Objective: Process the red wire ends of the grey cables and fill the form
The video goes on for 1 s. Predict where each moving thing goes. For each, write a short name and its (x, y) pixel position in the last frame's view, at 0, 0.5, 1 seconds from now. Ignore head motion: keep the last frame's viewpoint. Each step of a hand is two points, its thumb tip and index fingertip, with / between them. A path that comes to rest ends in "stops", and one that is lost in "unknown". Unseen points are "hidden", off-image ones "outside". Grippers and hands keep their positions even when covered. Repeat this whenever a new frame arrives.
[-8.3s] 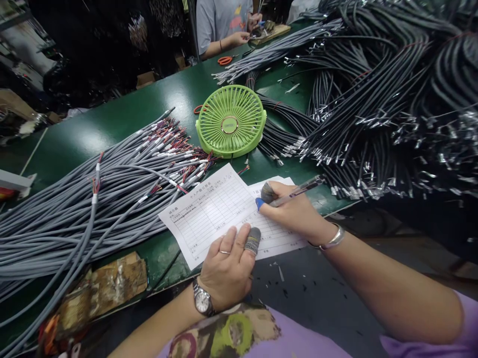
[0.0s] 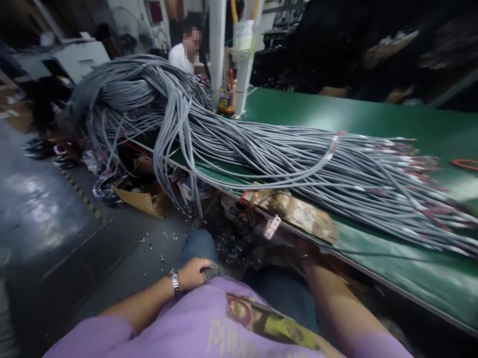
left hand: (222, 278)/(219, 279) (227, 275)/(229, 273) (225, 273)/(230, 274)

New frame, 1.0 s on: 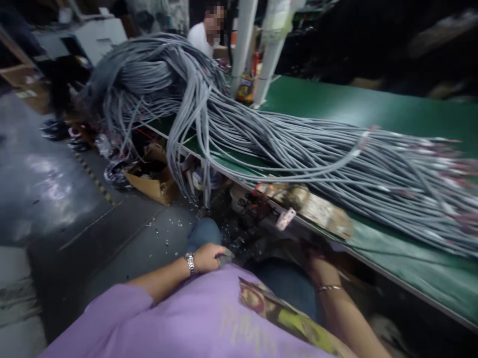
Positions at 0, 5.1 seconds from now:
left hand: (230, 260)/(234, 261) (187, 166)/(184, 161)

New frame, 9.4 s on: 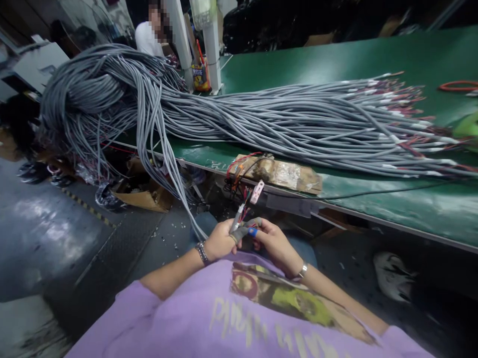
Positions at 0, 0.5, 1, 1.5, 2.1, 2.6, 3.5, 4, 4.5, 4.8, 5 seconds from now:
pair of grey cables with red wire ends: (224, 234) (226, 238) (220, 222) (223, 222) (221, 222) (219, 221) (223, 221) (220, 213) (230, 202) (234, 203) (235, 203)
left hand: (253, 229)/(243, 233) (255, 244)/(245, 241) (243, 224)/(234, 230) (247, 225)/(236, 232) (242, 223)/(234, 229) (238, 220)/(232, 226) (244, 225)/(234, 230) (242, 218)/(234, 225) (252, 213)/(246, 220) (256, 215)/(249, 218) (258, 215)/(249, 219)
right hand: (245, 228)/(249, 229) (239, 231)/(244, 231) (240, 224)/(243, 225) (241, 219)/(245, 225) (244, 217)/(242, 222) (239, 225)/(245, 230) (240, 222)/(243, 225) (258, 196)/(255, 205) (264, 184)/(256, 197) (261, 182)/(248, 191) (261, 182)/(244, 191)

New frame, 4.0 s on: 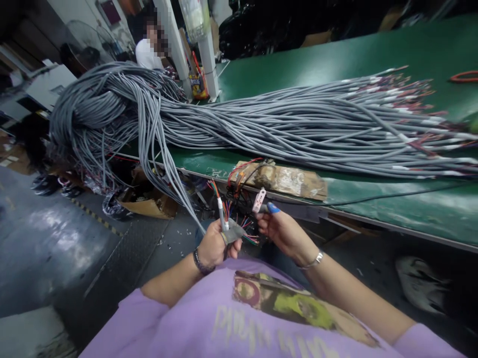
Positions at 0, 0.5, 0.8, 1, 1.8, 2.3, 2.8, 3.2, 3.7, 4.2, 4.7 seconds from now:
pair of grey cables with red wire ends: (223, 222) (232, 211) (236, 211) (238, 211) (233, 217) (234, 216) (235, 216) (233, 217) stops
left hand: (245, 228)/(238, 234) (255, 223)/(250, 228) (260, 224)/(253, 227) (261, 224)/(253, 227) (258, 226)/(249, 230) (259, 221)/(250, 228) (259, 221)/(249, 227) (259, 224)/(249, 230) (257, 220)/(248, 225) (260, 220)/(250, 226) (255, 220)/(248, 227)
right hand: (261, 204)/(259, 213) (266, 191)/(259, 204) (263, 189)/(251, 198) (264, 189)/(247, 198) (262, 192)/(253, 199) (259, 190)/(252, 195) (262, 188)/(250, 196) (265, 189)/(250, 195) (260, 191)/(253, 198) (265, 190)/(250, 198) (260, 192)/(252, 199)

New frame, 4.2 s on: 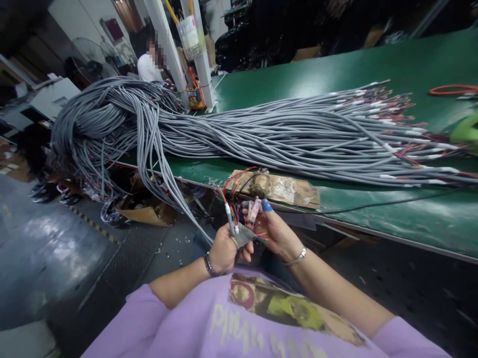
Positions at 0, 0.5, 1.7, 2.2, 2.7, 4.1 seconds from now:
pair of grey cables with red wire ends: (230, 222) (228, 223) (230, 232) (228, 230) (231, 222) (233, 225)
left hand: (255, 229)/(246, 234) (251, 229)/(245, 236) (254, 239)/(245, 246) (250, 235)/(245, 242) (255, 230)/(247, 235) (256, 232)/(249, 237)
right hand: (260, 198)/(247, 206) (256, 201)/(249, 207) (251, 234)/(252, 236) (249, 231)/(254, 237) (257, 206)/(252, 216) (262, 196)/(248, 206)

